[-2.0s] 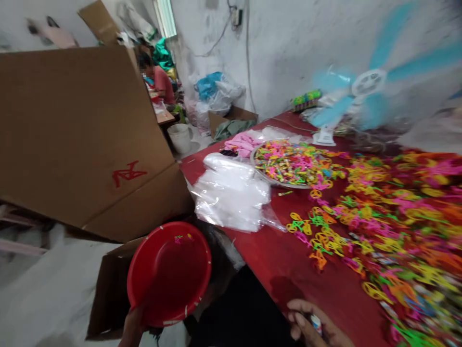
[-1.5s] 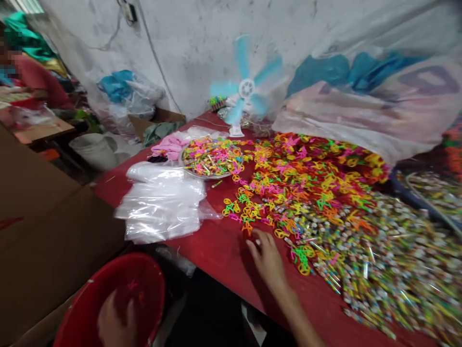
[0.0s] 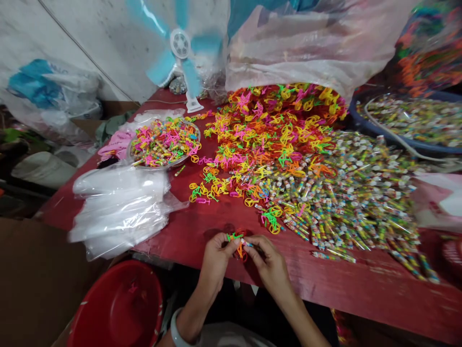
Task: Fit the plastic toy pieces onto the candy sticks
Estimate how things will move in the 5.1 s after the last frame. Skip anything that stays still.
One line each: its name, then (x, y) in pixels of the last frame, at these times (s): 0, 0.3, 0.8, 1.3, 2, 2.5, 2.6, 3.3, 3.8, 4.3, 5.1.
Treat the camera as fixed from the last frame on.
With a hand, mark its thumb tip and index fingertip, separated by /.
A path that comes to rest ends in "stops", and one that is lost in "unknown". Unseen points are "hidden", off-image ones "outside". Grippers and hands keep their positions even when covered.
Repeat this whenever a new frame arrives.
orange and green toy bicycle: (237, 243) (235, 240) (244, 237) (244, 238) (242, 246) (250, 238) (247, 239) (258, 236) (263, 237) (265, 238) hidden
wrapped candy stick: (247, 245) (241, 250) (254, 238) (255, 237) (254, 252) (259, 242) (255, 244) (265, 245) (269, 247) (273, 243) hidden
tangled green and yellow toy bicycles: (271, 220) (271, 220) (271, 220) (271, 220) (271, 220) (271, 220) (271, 220) (271, 220) (271, 220) (271, 220) (248, 213)
left hand: (242, 240)/(238, 245) (243, 238)/(238, 244) (248, 232)/(245, 237) (249, 233)/(246, 238) (250, 241)/(242, 247) (253, 231)/(251, 241) (250, 232)/(246, 242) (259, 232)/(257, 243) (262, 233)/(259, 243) (265, 233)/(265, 241) (250, 212)/(247, 213)
right hand: (247, 246)/(243, 244) (246, 262)/(235, 264) (258, 239)/(255, 236) (255, 237)/(253, 236) (255, 254)/(253, 262) (261, 243)/(258, 245) (258, 247)/(256, 252) (266, 250)/(257, 243) (269, 254)/(256, 245) (274, 248)/(266, 244) (283, 215)/(278, 207)

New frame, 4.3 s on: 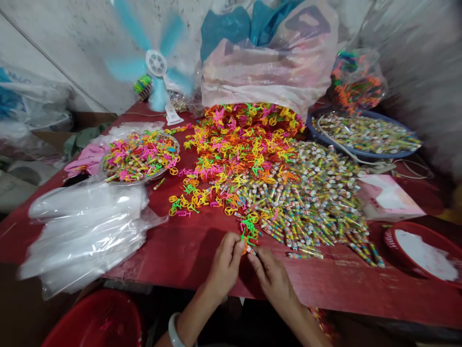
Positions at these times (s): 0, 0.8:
tangled green and yellow toy bicycles: (250, 227) (229, 223)
left hand: (242, 242)/(243, 250) (229, 222)/(227, 223)
right hand: (251, 256)/(245, 252) (259, 221)/(255, 214)

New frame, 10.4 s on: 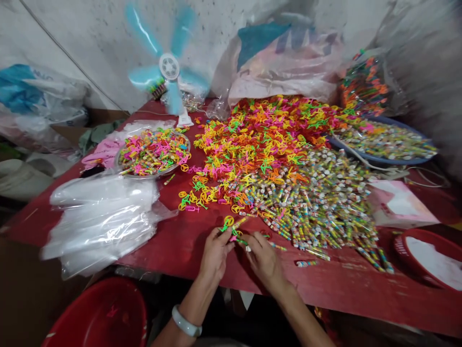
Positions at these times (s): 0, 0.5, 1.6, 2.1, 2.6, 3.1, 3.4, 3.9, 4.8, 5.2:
tangled green and yellow toy bicycles: (232, 231) (249, 240) (247, 246) (244, 245) (246, 248) (244, 247) (242, 241) (244, 248) (240, 242) (244, 242)
wrapped candy stick: (240, 223) hidden (238, 263) (242, 265) (244, 270) hidden hidden hidden hidden hidden
wrapped candy stick: (246, 247) (273, 241) (267, 242) (267, 255) (270, 253) (262, 254) (274, 262) (273, 256) (264, 263) (274, 257)
left hand: (234, 228)/(230, 230) (238, 235)/(242, 226) (243, 241)/(242, 240) (248, 243)/(244, 247) (245, 244)/(243, 253) (241, 247)/(246, 250) (242, 252)/(243, 244) (241, 250)/(243, 247) stops
right hand: (244, 246)/(239, 240) (258, 239)/(255, 241) (256, 241)/(253, 243) (254, 242)/(248, 235) (257, 242)/(253, 237) (255, 245)/(245, 238) (260, 252)/(251, 243) (257, 247)/(249, 241) (251, 253)/(247, 245) (259, 246)/(254, 238)

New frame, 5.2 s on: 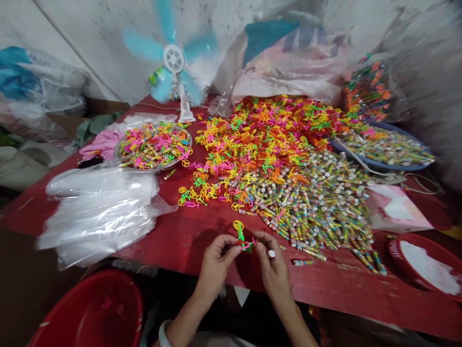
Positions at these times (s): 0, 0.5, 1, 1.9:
tangled green and yellow toy bicycles: (243, 238) (247, 247) (247, 253) (247, 261)
wrapped candy stick: (271, 254) (259, 241) (255, 241) (262, 243)
right hand: (257, 242)/(253, 235) (246, 243)/(239, 235) (245, 246)/(244, 243) (244, 249)/(249, 244)

